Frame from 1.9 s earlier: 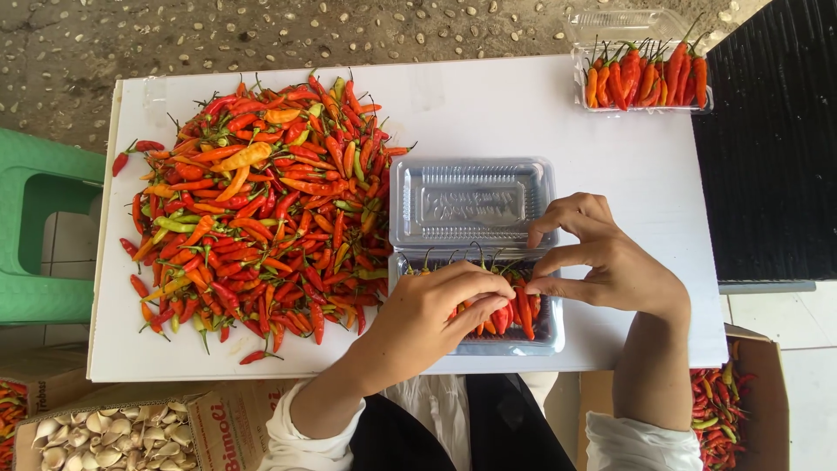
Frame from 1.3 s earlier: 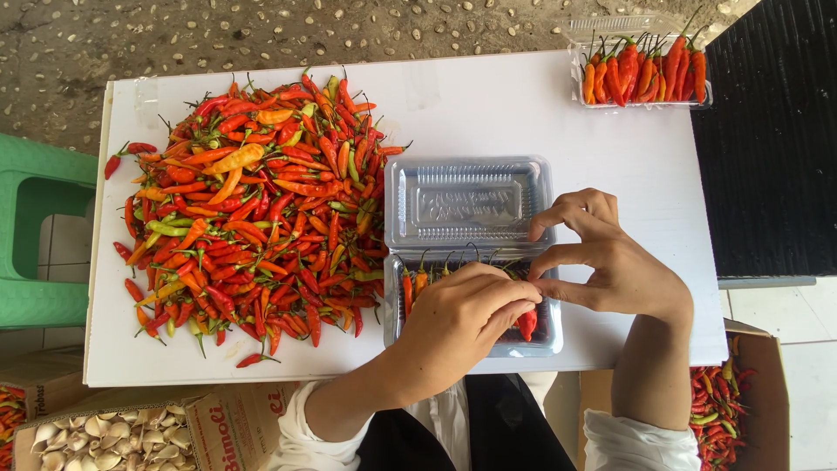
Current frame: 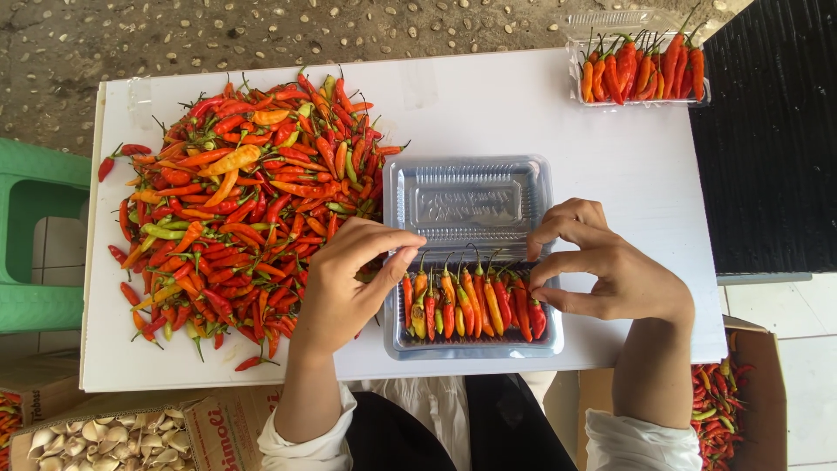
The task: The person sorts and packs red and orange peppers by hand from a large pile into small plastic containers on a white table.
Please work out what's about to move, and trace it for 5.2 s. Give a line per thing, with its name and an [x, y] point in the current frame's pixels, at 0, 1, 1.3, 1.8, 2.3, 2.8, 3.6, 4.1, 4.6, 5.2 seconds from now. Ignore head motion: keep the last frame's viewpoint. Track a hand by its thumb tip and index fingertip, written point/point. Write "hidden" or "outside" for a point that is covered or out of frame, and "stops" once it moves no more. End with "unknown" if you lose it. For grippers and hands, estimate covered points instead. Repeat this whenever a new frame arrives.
left hand: [413, 255]/[420, 243] [404, 245]/[413, 236] [404, 245]/[413, 234] [407, 246]/[410, 243] [419, 254]/[422, 248] [428, 259]/[432, 255] [443, 282]/[447, 260] [280, 211]/[257, 202] [282, 230]/[272, 222] [264, 218]/[262, 215]
right hand: [536, 300]/[536, 291] [533, 291]/[534, 289] [534, 301]/[536, 295] [525, 270]/[514, 250] [518, 278]/[511, 270] [504, 273]/[490, 257] [502, 278]/[485, 261] [520, 251]/[508, 244] [367, 219]/[353, 216] [317, 155]/[314, 167]

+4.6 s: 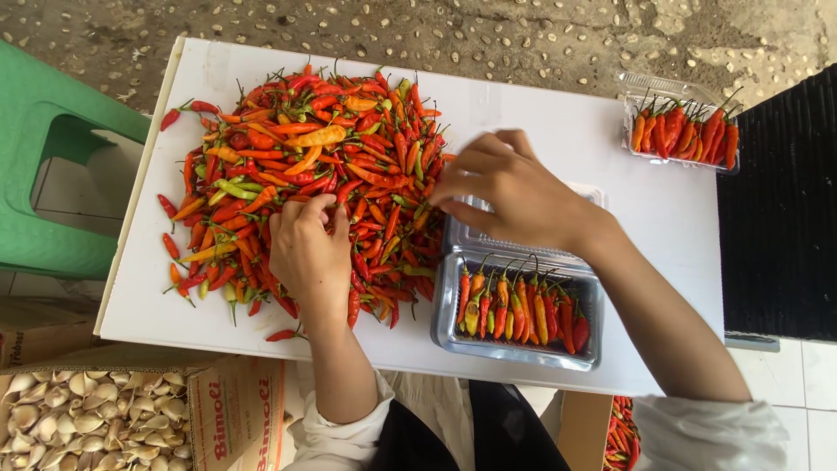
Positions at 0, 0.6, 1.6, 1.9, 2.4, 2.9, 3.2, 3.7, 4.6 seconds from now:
glossy red pepper: hidden hidden [498, 269] [532, 308] [562, 333] [562, 328] [562, 328] [571, 324] [576, 314]
small red-orange pepper: hidden hidden [553, 287] [563, 318] [562, 320] [565, 315] hidden hidden hidden
left hand: [341, 210]/[333, 201] [335, 194]/[331, 192] [476, 265]/[476, 250] [512, 295]/[512, 282] [557, 317]/[551, 308] [570, 307]/[565, 294] [568, 312]/[578, 301] [575, 309]/[581, 303] [493, 249]/[497, 243]
right hand: [446, 212]/[435, 207] [390, 147]/[384, 157] [579, 275]/[560, 271] [583, 296]/[562, 302] [573, 304]/[553, 302] [575, 297]/[558, 294] [580, 297]/[562, 292] [577, 312]/[568, 307] [597, 299]/[588, 296]

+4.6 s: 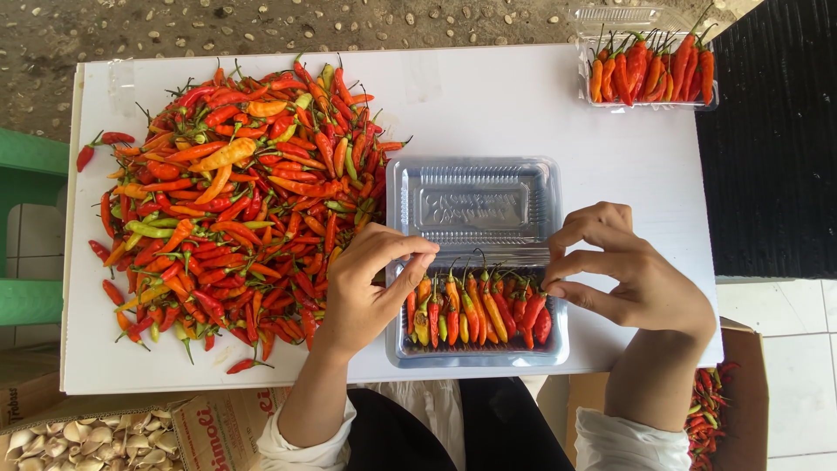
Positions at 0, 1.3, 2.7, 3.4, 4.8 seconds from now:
glossy red pepper: [532, 311] [526, 323] [522, 327] stops
right hand: [554, 291]/[545, 288] [542, 318]/[536, 300] [539, 327]/[520, 327] [523, 298]/[509, 283] [486, 288]/[465, 247]

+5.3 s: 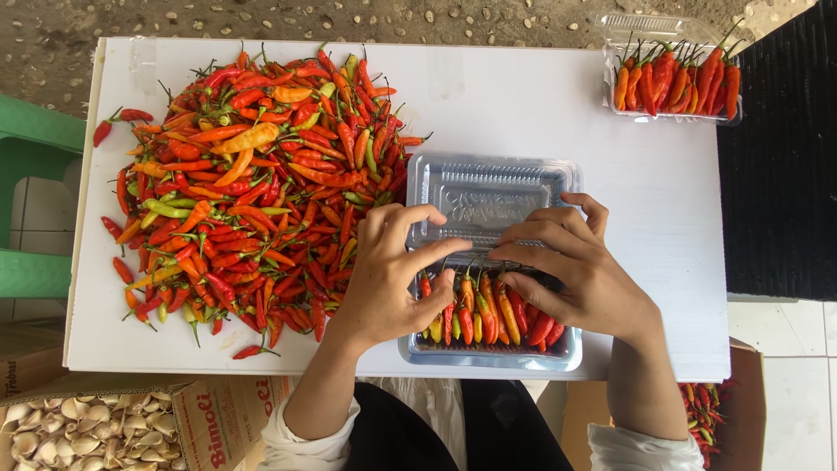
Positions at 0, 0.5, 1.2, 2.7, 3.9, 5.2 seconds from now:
large yellow-orange pepper: [250, 137] [250, 137] [250, 137] [250, 137] [250, 137] [267, 164]
long wrinkled orange pepper: [324, 177] [324, 177] [324, 177] [324, 177] [324, 177] [505, 260]
left hand: [451, 271]/[466, 247] [457, 285]/[475, 264] [450, 302]/[468, 293] [446, 269]/[462, 275] [280, 201]/[295, 179] [270, 169]/[259, 154]
right hand: [507, 277]/[494, 257] [506, 282]/[491, 267] [503, 286]/[490, 275] [512, 302]/[494, 266] [363, 171]/[361, 162] [528, 262]/[521, 245]

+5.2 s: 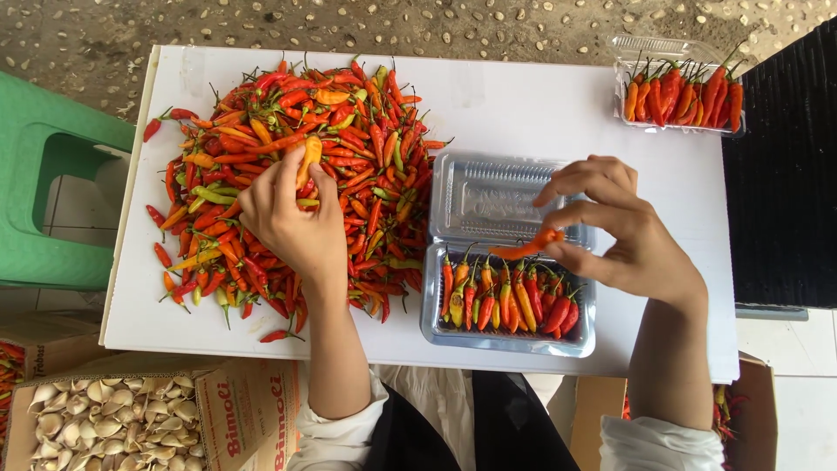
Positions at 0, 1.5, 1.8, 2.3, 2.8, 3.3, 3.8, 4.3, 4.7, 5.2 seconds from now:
large yellow-orange pepper: [309, 160] [438, 258] [438, 267] [444, 268] [447, 292] stops
long wrinkled orange pepper: [527, 246] [580, 275] [597, 273] [525, 283] [467, 292] stops
left hand: [310, 165]/[303, 150] [434, 273]/[446, 240] [433, 276]/[439, 248] [449, 266]/[438, 242] [453, 274]/[454, 256] [453, 278]/[455, 264] [454, 282]/[453, 272] [456, 287]/[457, 270] [457, 290]/[457, 265] [449, 267]/[451, 265]
right hand: [547, 251]/[540, 236] [583, 273]/[579, 265] [603, 265]/[598, 262] [530, 283]/[530, 274] [472, 279]/[481, 276] [474, 282]/[485, 281] [471, 275]/[487, 271] [467, 288]/[475, 259] [461, 295]/[468, 259] [467, 299]/[477, 261]

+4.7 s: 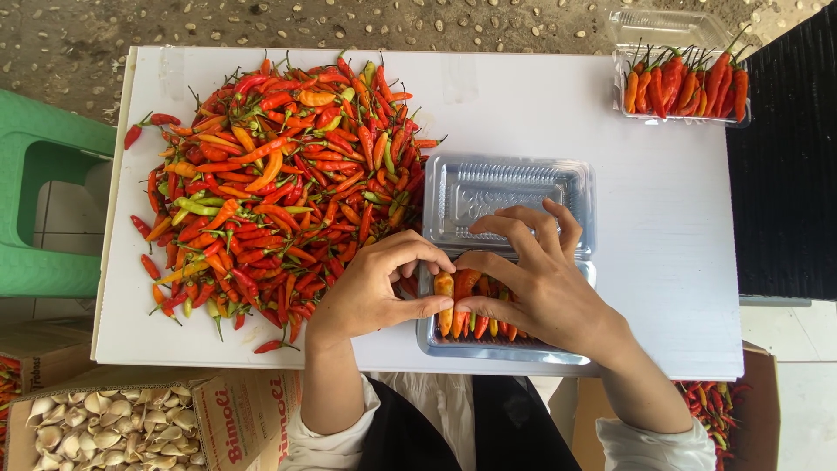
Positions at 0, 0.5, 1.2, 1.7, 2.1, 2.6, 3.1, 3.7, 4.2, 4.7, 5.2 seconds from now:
left hand: [452, 301]/[452, 275] [443, 278]/[445, 276] [413, 241]/[411, 240] [405, 224]/[398, 236] [386, 216]/[389, 221] [357, 202]/[353, 198] [258, 206]/[257, 203] [330, 203]/[332, 198] [329, 196]/[325, 192] [327, 194]/[320, 193] [327, 194]/[324, 186]
right hand: [456, 307]/[463, 268] [462, 310]/[473, 270] [560, 225]/[567, 229] [564, 213]/[573, 222] [564, 208]/[562, 209] [555, 211]/[561, 216] [530, 221]/[531, 219] [376, 198]/[373, 184] [324, 162]/[321, 154] [309, 153]/[309, 146] [371, 123]/[376, 128]

